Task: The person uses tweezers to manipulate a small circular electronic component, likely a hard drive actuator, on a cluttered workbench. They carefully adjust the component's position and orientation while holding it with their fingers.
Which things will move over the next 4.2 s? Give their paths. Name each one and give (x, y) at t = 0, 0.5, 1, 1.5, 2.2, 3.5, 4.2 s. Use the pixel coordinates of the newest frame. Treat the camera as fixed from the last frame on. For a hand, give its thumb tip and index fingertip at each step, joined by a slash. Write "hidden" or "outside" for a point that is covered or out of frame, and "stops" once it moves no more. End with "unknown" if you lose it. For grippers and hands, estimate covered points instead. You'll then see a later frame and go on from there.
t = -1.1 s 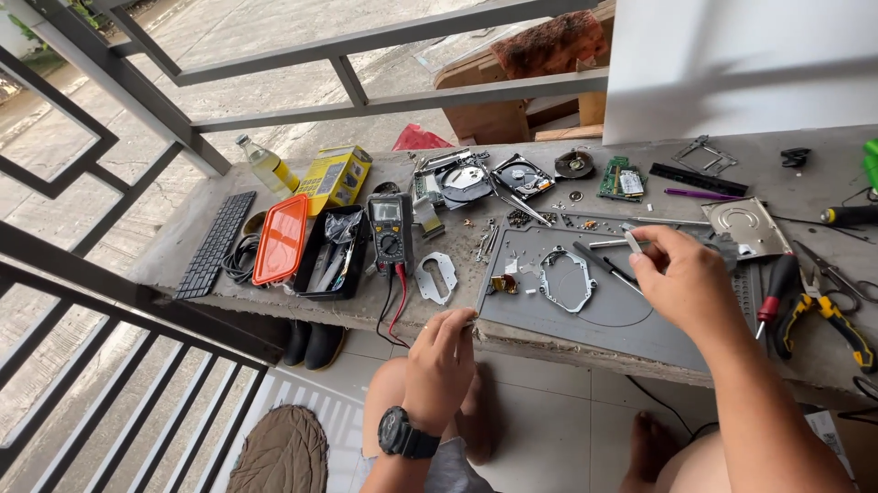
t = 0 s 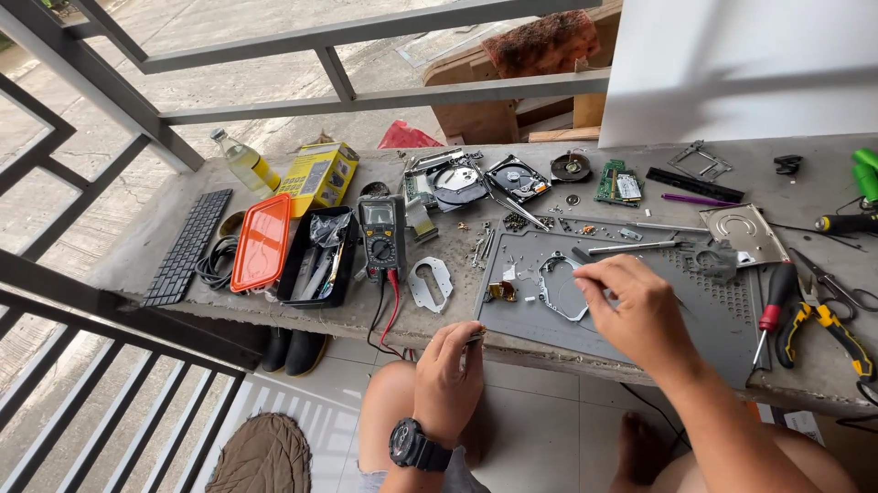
small round spindle motor: (468, 351) (437, 327) (440, 326) (440, 327) (440, 326) (424, 300) (451, 272)
small flat metal tool: (604, 290) (566, 316) stops
left hand: (470, 339)/(478, 326) (460, 331)/(441, 313) (460, 328)/(442, 310) (460, 329)/(442, 310) (460, 329)/(441, 310) (444, 304)/(426, 285) (464, 279)/(448, 256)
right hand: (581, 282)/(576, 276) (544, 297)/(541, 294) stops

